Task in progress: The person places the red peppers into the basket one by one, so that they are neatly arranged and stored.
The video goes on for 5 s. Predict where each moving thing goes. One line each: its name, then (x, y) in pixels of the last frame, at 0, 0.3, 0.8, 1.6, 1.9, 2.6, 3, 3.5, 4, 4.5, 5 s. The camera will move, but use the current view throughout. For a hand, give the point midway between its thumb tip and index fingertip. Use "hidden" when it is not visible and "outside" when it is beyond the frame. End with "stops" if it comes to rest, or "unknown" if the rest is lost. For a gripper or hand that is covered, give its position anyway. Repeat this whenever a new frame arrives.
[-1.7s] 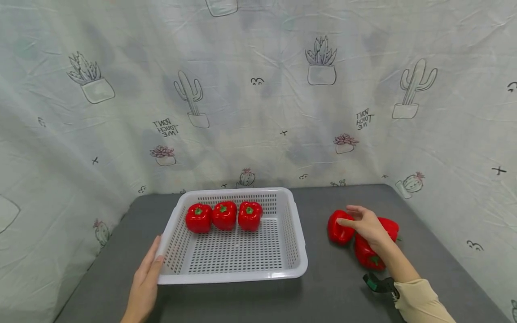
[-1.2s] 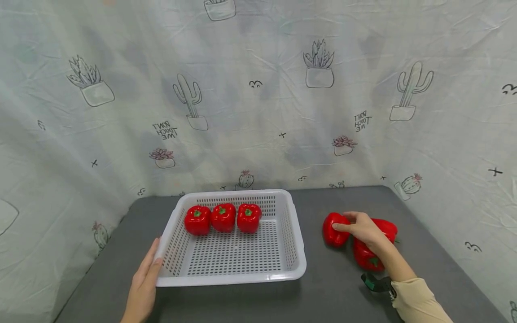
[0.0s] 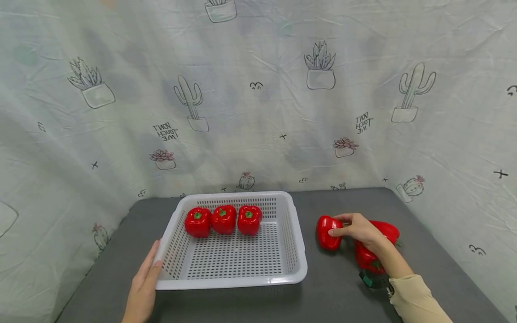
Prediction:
red bell pepper: (329, 233) (330, 230) (329, 225) (327, 223) (326, 220) (325, 215) (323, 216) (320, 217) (313, 221) (242, 232) (198, 244)
right hand: (331, 228) (331, 225) (331, 220) (328, 217) (329, 213) (329, 208) (327, 208) (325, 209) (315, 214) (240, 225) (196, 238)

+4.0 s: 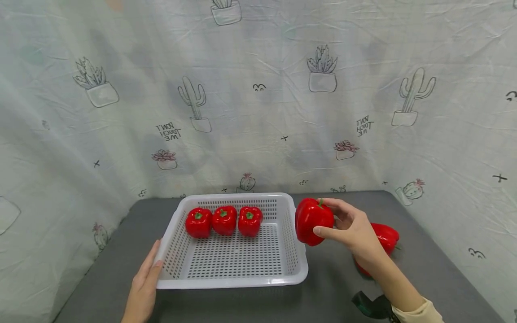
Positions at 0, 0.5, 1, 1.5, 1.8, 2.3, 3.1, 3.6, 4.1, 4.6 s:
red bell pepper: (314, 222) (244, 231) (200, 243) (197, 244) (195, 245) (193, 249) stops
right hand: (316, 215) (242, 225) (198, 237) (194, 239) stops

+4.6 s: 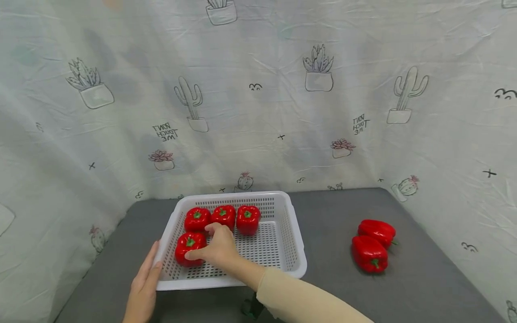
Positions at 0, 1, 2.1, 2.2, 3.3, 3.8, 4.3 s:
red bell pepper: (369, 255) (369, 255) (369, 255) (369, 255) (365, 256) (360, 255) (358, 256)
right hand: (193, 243) (293, 218) (376, 241) (376, 243) (367, 253) (360, 253) (354, 257)

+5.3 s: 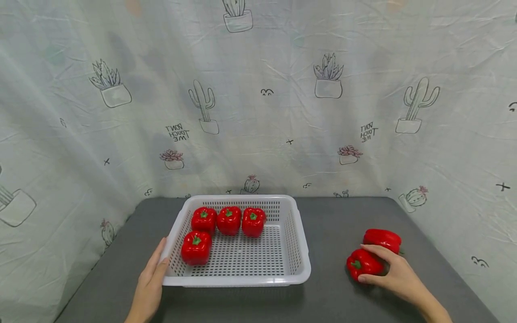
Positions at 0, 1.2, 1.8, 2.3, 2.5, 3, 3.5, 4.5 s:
red bell pepper: (364, 265) (363, 259) (359, 254) (312, 236) (279, 237) (233, 240) (224, 242) (226, 246)
right hand: (360, 262) (362, 257) (358, 249) (311, 231) (277, 230) (229, 234) (217, 240) (221, 245)

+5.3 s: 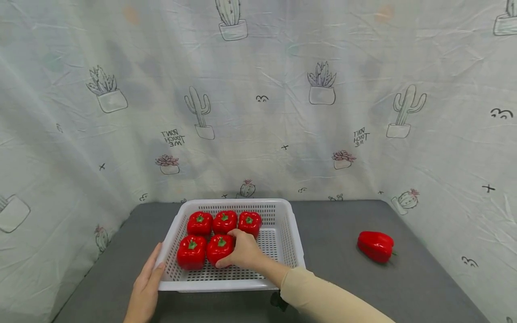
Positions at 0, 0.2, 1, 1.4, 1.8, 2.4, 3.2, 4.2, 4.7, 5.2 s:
right hand: (218, 251) (218, 251) (233, 251) (289, 233) (359, 229) (391, 233) (384, 240) (385, 246) (386, 243) (389, 240)

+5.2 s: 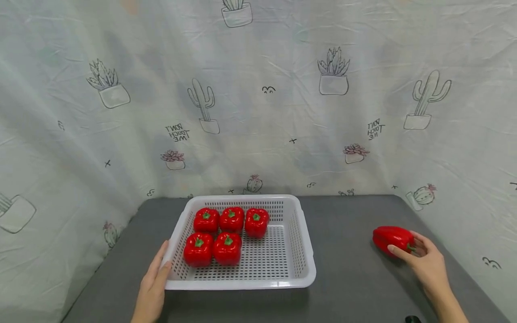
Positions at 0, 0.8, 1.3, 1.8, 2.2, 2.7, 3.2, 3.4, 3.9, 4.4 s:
red bell pepper: (393, 241) (389, 241) (370, 241) (359, 237) (337, 224) (292, 226) (265, 238) (261, 242) (256, 248) (255, 250)
right hand: (404, 239) (399, 239) (379, 238) (366, 234) (342, 218) (292, 224) (262, 233) (256, 237) (251, 245) (251, 248)

